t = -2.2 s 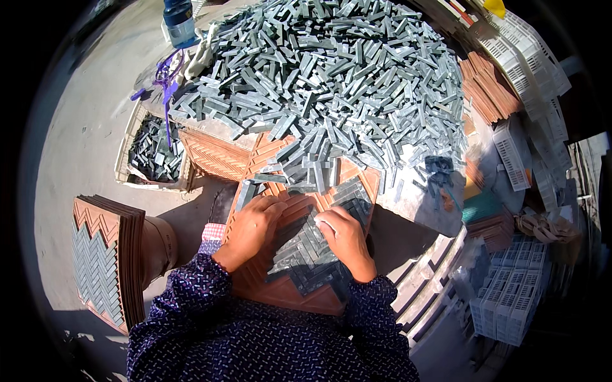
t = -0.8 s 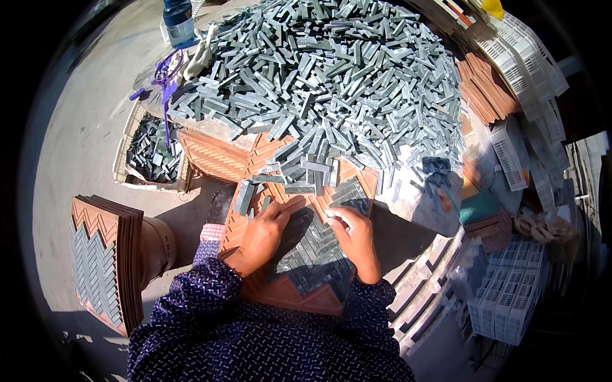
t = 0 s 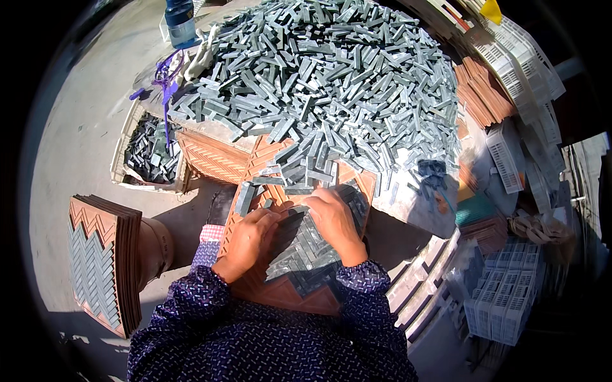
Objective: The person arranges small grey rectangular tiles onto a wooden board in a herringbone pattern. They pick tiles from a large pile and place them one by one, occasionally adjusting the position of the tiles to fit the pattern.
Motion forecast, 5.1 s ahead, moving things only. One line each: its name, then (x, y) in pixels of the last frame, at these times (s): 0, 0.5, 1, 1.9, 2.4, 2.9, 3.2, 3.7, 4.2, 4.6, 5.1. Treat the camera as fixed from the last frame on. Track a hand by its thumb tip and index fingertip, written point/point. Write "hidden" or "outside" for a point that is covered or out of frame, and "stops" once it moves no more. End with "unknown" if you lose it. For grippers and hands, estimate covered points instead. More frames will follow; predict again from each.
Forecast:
small grey rectangular tile: hidden hidden hidden (264, 204) (264, 204) (254, 225) (258, 227) (237, 237) stops
small grey rectangular tile: hidden hidden hidden hidden (261, 213) (263, 212) (272, 208) (267, 236) (263, 231) (265, 233) (259, 265)
left hand: (275, 227)/(279, 217) (282, 221)/(283, 212) (281, 214)/(283, 208) (261, 226)/(264, 219) (239, 220)/(241, 213) (255, 241)/(245, 229) (254, 241)/(244, 229) (227, 246)/(223, 236) stops
right hand: (311, 208)/(307, 203) (309, 207)/(310, 200) (318, 183)/(319, 170) (319, 207)/(318, 195) (314, 203)/(320, 194) (266, 227)/(268, 199) (278, 218)/(271, 200) (283, 248)/(279, 240) (266, 235)/(269, 222) (267, 232)/(268, 221) (257, 255)/(257, 250)

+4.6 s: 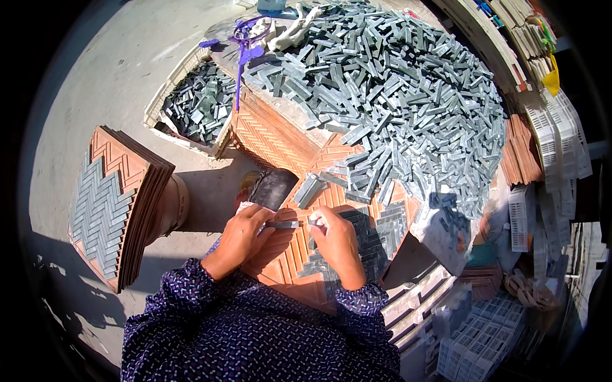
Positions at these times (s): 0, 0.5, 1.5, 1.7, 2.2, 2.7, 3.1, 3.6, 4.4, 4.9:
small grey rectangular tile: (282, 224) (282, 224) (273, 247) (273, 248) (275, 247) (274, 247) (274, 248) (273, 248) (273, 248) hidden
small grey rectangular tile: (312, 227) (297, 257) (291, 265) stops
small grey rectangular tile: (304, 189) (304, 189) (304, 189) (304, 189) (304, 189) (304, 189) (304, 189) (306, 186) (276, 228) (278, 240)
small grey rectangular tile: (311, 193) (311, 193) (311, 193) (311, 193) (311, 193) (311, 193) (311, 193) (311, 193) (304, 199) (307, 236)
left hand: (269, 230)/(271, 217) (269, 229)/(269, 216) (260, 253)/(260, 243) (258, 256)/(256, 247) (258, 257)/(257, 249) (258, 257)/(263, 248) (259, 252)/(267, 246) (303, 202)/(297, 185) (263, 231)/(266, 223) (262, 246)/(268, 237)
right hand: (312, 226)/(316, 216) (296, 246)/(297, 241) (315, 260)/(317, 250) (309, 262)/(311, 254) (310, 262)/(312, 254) (311, 264)/(313, 255) (312, 265)/(313, 256) (317, 264)/(319, 256) (305, 205)/(307, 196) (306, 234)/(303, 222)

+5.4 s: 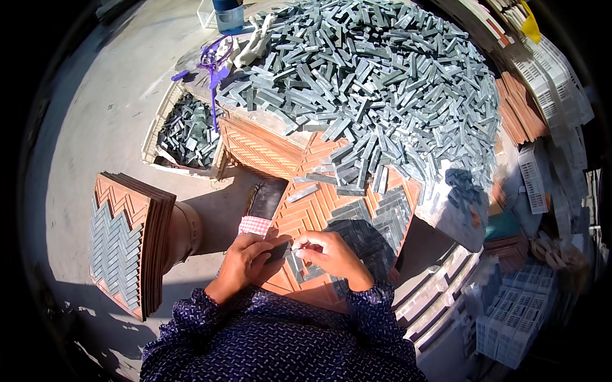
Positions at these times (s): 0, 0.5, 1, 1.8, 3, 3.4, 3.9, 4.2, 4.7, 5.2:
small grey rectangular tile: (298, 251) (300, 258) (301, 267) stops
small grey rectangular tile: (303, 194) (303, 194) (303, 194) (290, 216) (281, 235) hidden hidden hidden hidden hidden
small grey rectangular tile: (321, 179) (321, 179) (321, 179) (321, 179) (321, 179) (319, 178) (278, 231) (278, 234) (282, 231) (288, 230)
small grey rectangular tile: hidden hidden hidden (303, 179) (303, 179) (302, 179) (302, 179) (308, 217) (303, 247) (305, 258)
left hand: (267, 255)/(271, 247) (270, 252)/(272, 247) (263, 259)/(266, 248) (279, 222)/(278, 211) (282, 230)/(282, 224) (308, 185)/(310, 172) (270, 240)/(269, 228) (269, 244)/(268, 234) (273, 239)/(273, 229) (276, 237)/(278, 229)
right hand: (298, 252)/(296, 246) (295, 245)/(296, 238) (299, 256)/(293, 245) (329, 262)/(331, 253) (327, 263)/(328, 254) (330, 260)/(331, 252) (303, 187)/(303, 174) (306, 208)/(303, 197) (304, 249)/(300, 237) (323, 254)/(321, 243)

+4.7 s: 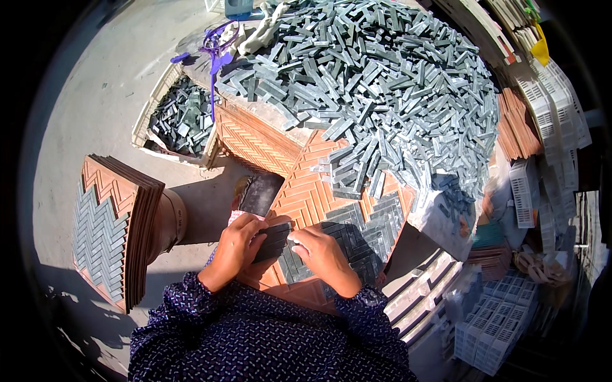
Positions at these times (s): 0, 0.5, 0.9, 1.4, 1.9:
small grey rectangular tile: (347, 195) (347, 195) (340, 192) (313, 225) (305, 239)
right hand: (295, 248)/(291, 236) (314, 255)/(313, 243) (329, 201)/(333, 186) (318, 211)/(317, 204) (294, 230)/(305, 227)

